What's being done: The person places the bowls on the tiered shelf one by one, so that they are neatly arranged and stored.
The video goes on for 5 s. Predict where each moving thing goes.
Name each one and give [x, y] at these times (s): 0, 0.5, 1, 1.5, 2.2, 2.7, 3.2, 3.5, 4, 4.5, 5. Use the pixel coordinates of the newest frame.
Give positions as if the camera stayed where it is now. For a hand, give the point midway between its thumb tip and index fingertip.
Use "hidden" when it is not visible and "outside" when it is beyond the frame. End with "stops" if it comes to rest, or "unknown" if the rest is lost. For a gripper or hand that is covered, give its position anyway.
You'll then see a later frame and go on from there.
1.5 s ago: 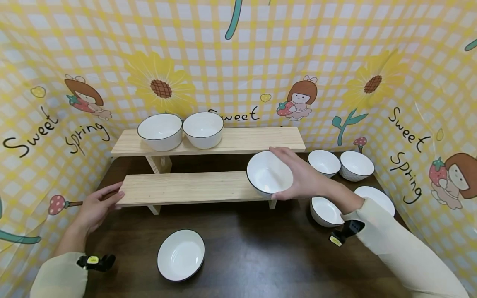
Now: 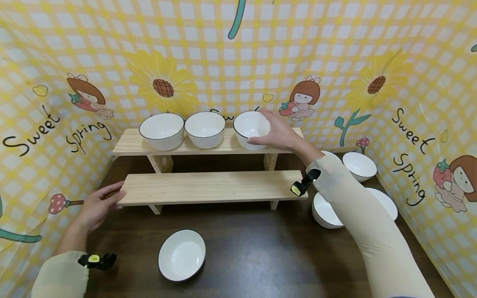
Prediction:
right hand: [245, 124] [243, 123] [241, 122] [237, 123] [237, 123] [237, 123] [239, 129] [243, 135] [252, 148] [260, 170] [255, 196]

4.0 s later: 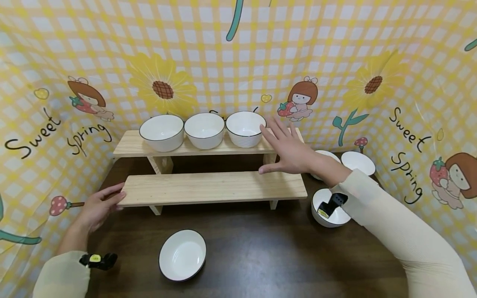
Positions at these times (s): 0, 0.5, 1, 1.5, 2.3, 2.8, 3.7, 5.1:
right hand: [251, 148] [259, 170] [254, 196] [239, 214] [211, 234] [192, 243] [173, 254] [172, 253]

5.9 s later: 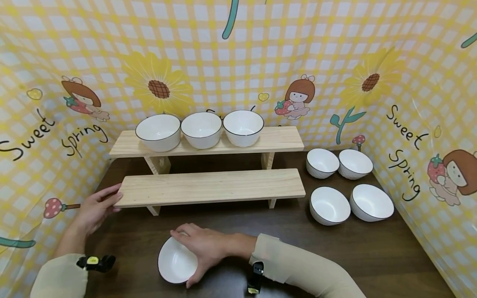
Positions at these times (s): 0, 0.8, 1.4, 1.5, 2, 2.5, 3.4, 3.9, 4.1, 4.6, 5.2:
white bowl with dark rim: [180, 258] [197, 247] [213, 240] [216, 238] [229, 232] [243, 224] [262, 201] [272, 188] [275, 182] [281, 167] [288, 147]
right hand: [171, 255] [188, 245] [204, 237] [206, 236] [219, 230] [233, 222] [251, 199] [262, 185] [265, 179] [271, 164] [278, 144]

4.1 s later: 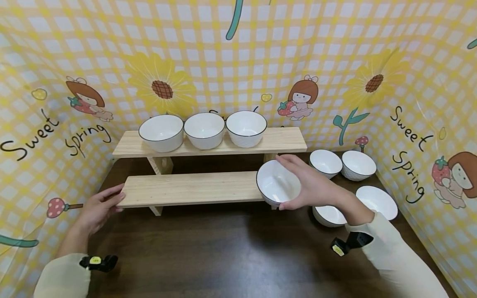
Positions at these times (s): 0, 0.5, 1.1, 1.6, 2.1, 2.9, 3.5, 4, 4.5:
white bowl with dark rim: [278, 183] [284, 168] [291, 148] [291, 136] [288, 133] [286, 132] [285, 128] stops
right hand: [268, 180] [274, 165] [281, 145] [280, 132] [278, 129] [275, 127] stops

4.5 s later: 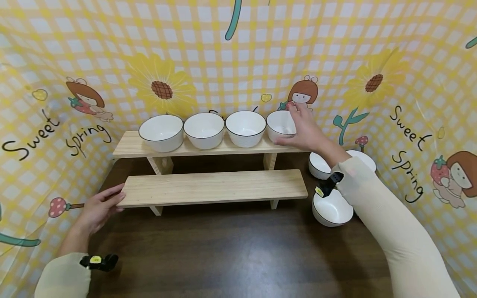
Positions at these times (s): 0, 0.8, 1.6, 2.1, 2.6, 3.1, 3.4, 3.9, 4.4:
right hand: [273, 124] [282, 145] [296, 172] [314, 181] [336, 191] [356, 194] [363, 193] stops

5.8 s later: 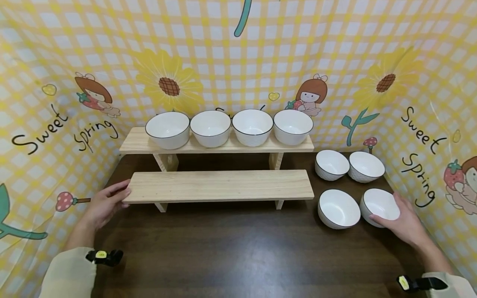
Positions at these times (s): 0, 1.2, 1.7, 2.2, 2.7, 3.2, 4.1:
white bowl with dark rim: [381, 207] [381, 202] [379, 198] [361, 194] [336, 189] [304, 188] [254, 187]
right hand: [374, 201] [374, 196] [369, 194] [351, 190] [326, 187] [294, 185] [247, 184]

